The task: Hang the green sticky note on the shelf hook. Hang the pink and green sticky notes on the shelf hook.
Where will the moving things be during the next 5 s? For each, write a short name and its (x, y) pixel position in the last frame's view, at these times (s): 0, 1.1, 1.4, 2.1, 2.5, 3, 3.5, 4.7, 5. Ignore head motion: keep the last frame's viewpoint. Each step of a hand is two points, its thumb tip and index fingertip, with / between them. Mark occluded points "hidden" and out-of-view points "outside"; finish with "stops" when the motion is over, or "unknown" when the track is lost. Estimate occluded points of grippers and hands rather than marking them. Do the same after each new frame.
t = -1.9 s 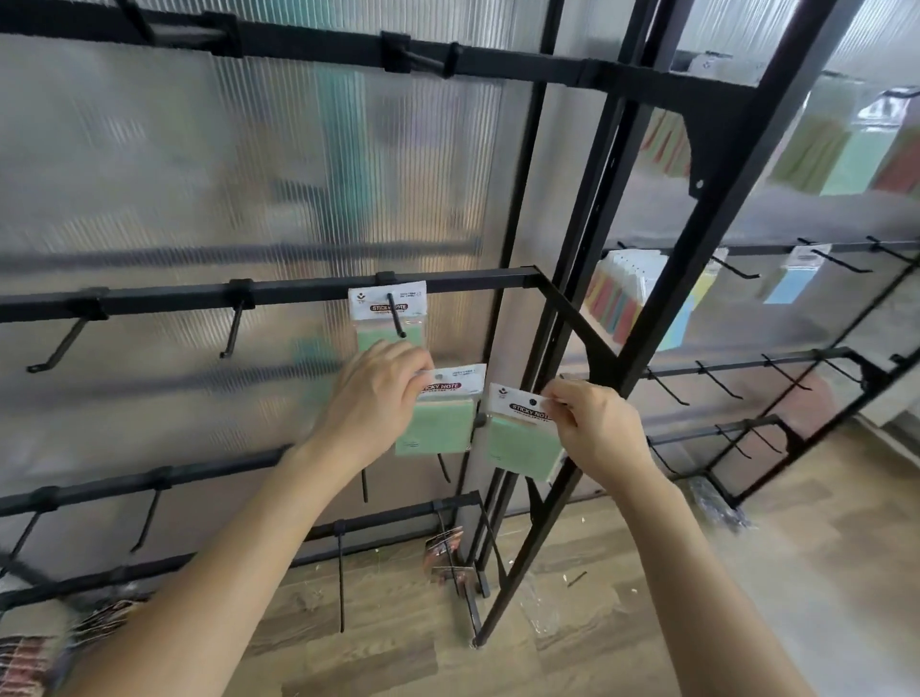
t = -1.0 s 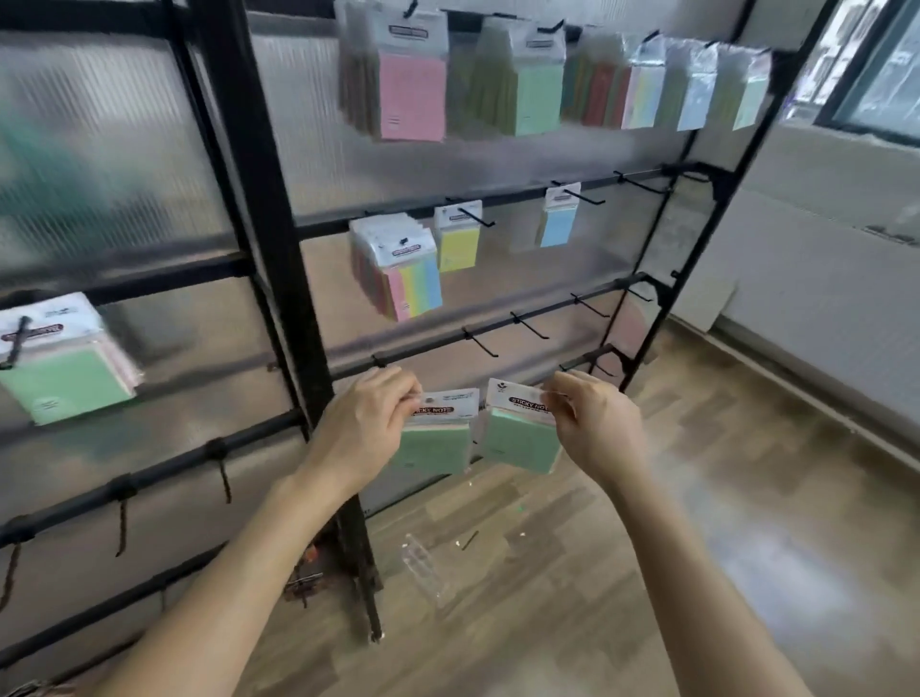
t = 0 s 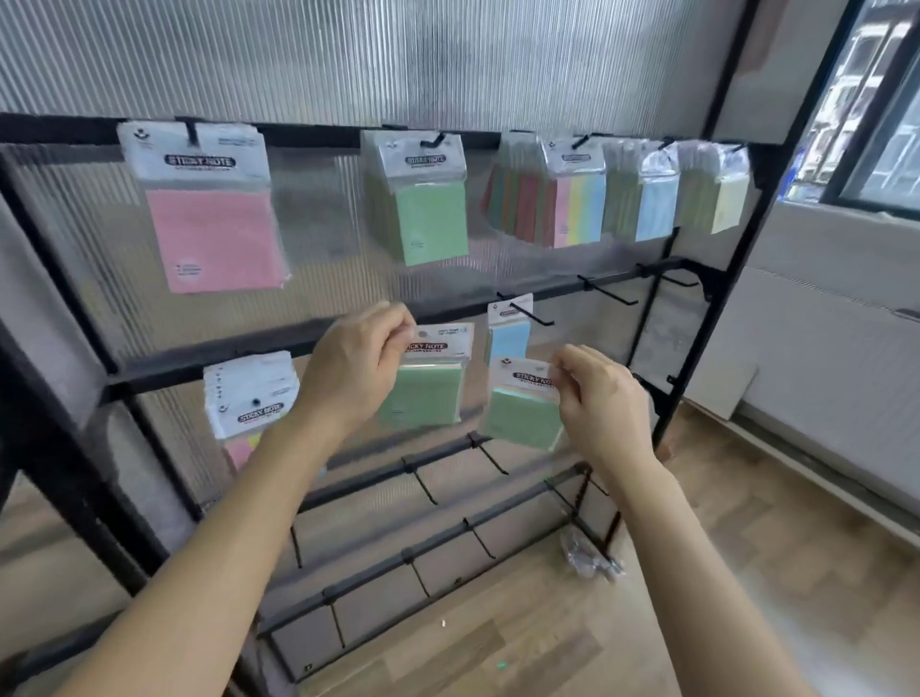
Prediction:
green sticky note pack: (427, 378) (434, 202) (432, 198) hidden hidden hidden hidden hidden hidden
green sticky note pack: (523, 404) (514, 279) (510, 266) (442, 194) (437, 199) (441, 202) (441, 202) hidden hidden
left hand: (411, 326)/(407, 343) (422, 134)/(418, 148) (392, 155)/(375, 127) (354, 225)/(336, 179) (368, 225)/(348, 186) (390, 303)/(377, 264) (379, 423)/(365, 381) outside outside
right hand: (567, 373)/(558, 383) (524, 234)/(531, 245) (515, 215)/(517, 227) (444, 132)/(448, 143) (445, 134)/(456, 129) (465, 268)/(468, 202) (453, 409)/(439, 348) outside outside

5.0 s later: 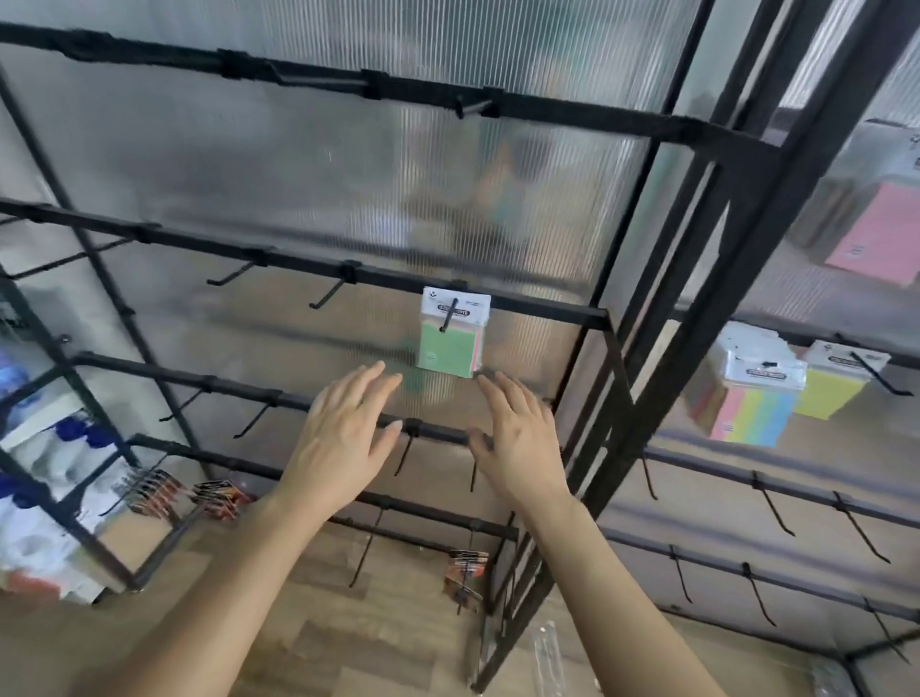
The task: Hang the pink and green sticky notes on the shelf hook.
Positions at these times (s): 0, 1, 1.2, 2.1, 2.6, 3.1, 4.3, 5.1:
green sticky note pack: (450, 335) (450, 335) (446, 333) (447, 336) (439, 361) (453, 358) (478, 420) (681, 574)
pink sticky note pack: hidden hidden hidden hidden (442, 307) (447, 318) (432, 352) (596, 511)
left hand: (398, 420)/(395, 375) (417, 331)/(418, 290) (414, 319)/(415, 280) (406, 318)/(412, 278) (418, 303)/(429, 274) (437, 290)/(446, 285) (441, 321)/(435, 332) (593, 461)/(591, 469)
right hand: (473, 427)/(481, 374) (472, 320)/(473, 300) (464, 297)/(471, 289) (461, 302)/(470, 305) (453, 318)/(455, 323) (470, 328)/(467, 335) (509, 394)/(503, 406) (757, 565)/(745, 567)

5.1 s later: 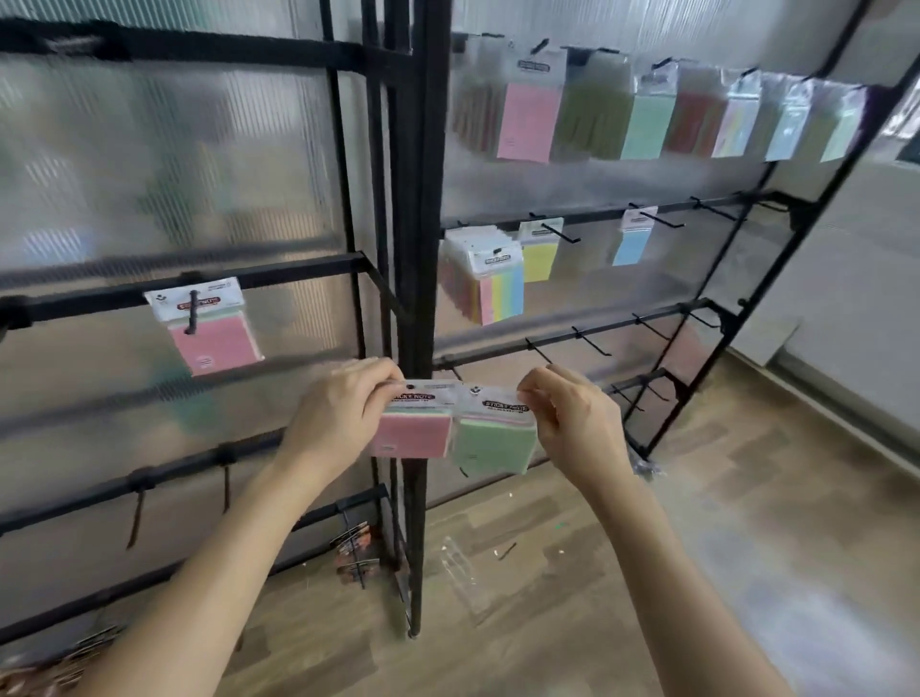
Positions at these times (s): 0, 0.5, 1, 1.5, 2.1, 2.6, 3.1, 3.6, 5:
green sticky note pack: (494, 431) (667, 424) (656, 286) (614, 200) (597, 176) (599, 182) (629, 186) (663, 145) (645, 116)
pink sticky note pack: (414, 421) (583, 396) (588, 258) (554, 151) (524, 106) (515, 111) (533, 105) stops
left hand: (398, 384)/(399, 392) (566, 359)/(565, 367) (586, 214)/(578, 223) (552, 95)/(542, 110) (524, 33)/(531, 48) (525, 45)/(511, 41) (571, 115)/(568, 73) (605, 152)/(592, 114) (609, 212)/(589, 183)
right hand: (533, 394)/(527, 400) (701, 389)/(693, 394) (686, 242)/(683, 250) (640, 150)/(637, 158) (616, 125)/(616, 133) (618, 134)/(619, 142) (654, 139)/(648, 145) (692, 91)/(685, 95) (651, 179)/(645, 147)

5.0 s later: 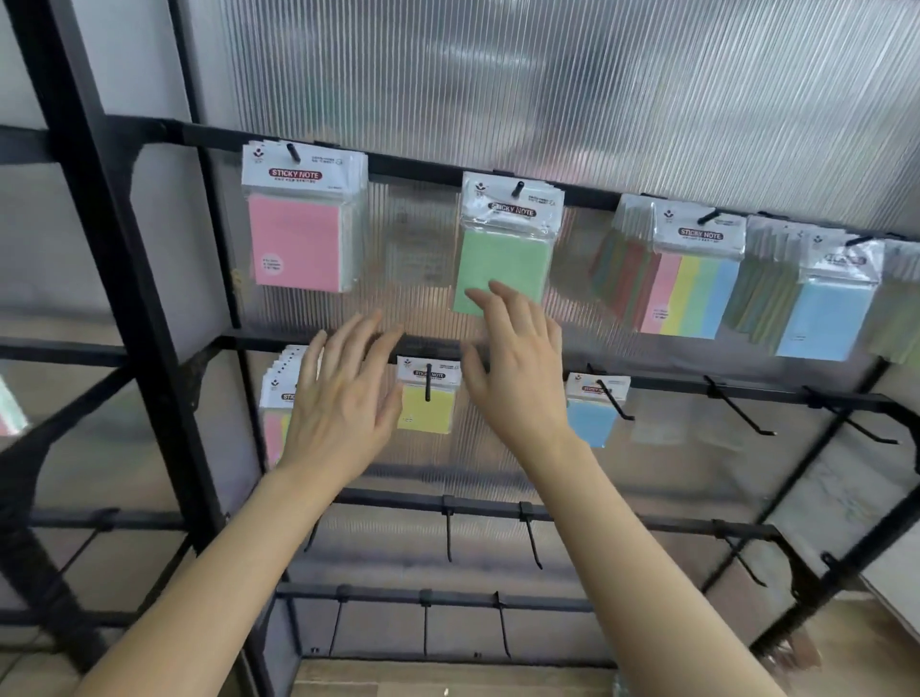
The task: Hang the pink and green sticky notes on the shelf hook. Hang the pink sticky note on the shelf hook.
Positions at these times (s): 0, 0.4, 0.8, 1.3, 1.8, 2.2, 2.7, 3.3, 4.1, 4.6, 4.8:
left hand: (395, 377)/(389, 330) (241, 432)/(240, 373) outside outside outside outside outside outside outside outside outside
right hand: (473, 345)/(475, 296) (322, 440)/(316, 393) (27, 533)/(26, 467) outside outside outside outside outside outside outside outside

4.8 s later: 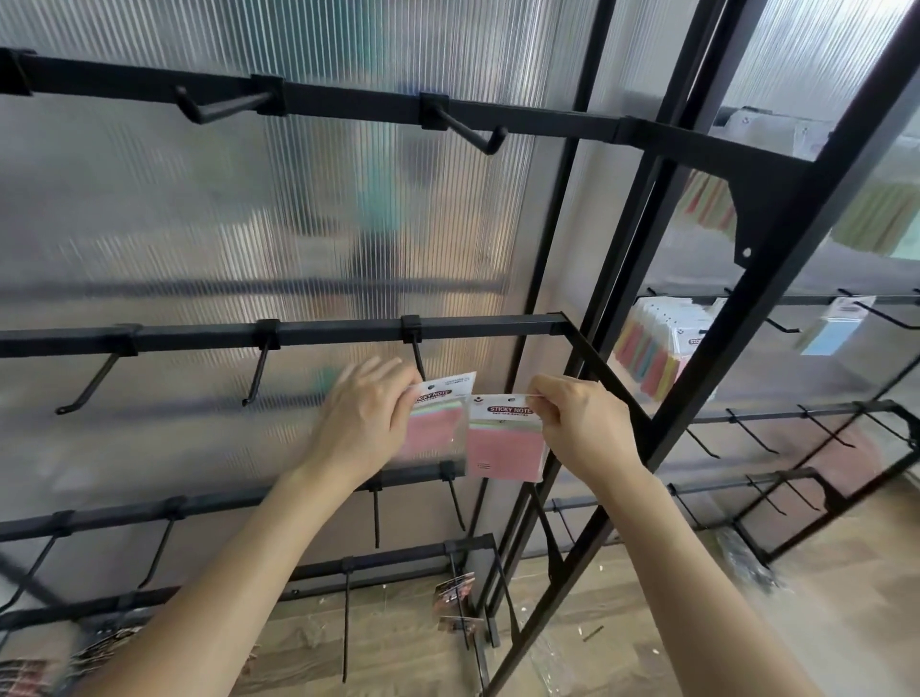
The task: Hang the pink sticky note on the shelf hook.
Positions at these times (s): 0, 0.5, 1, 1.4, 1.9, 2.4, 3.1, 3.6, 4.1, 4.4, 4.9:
pink sticky note pack: (505, 438) (588, 484) (844, 488) outside outside outside outside outside outside outside outside
pink sticky note pack: (434, 418) (502, 460) (738, 481) (892, 492) (894, 395) outside outside outside outside stops
left hand: (414, 382)/(408, 397) (485, 410)/(477, 418) (684, 421)/(667, 425) (825, 426)/(787, 435) (838, 354)/(815, 366) (895, 326)/(875, 335) outside outside outside outside outside
right hand: (543, 394)/(537, 410) (634, 440)/(627, 451) (859, 437)/(860, 445) outside outside outside outside outside outside outside outside

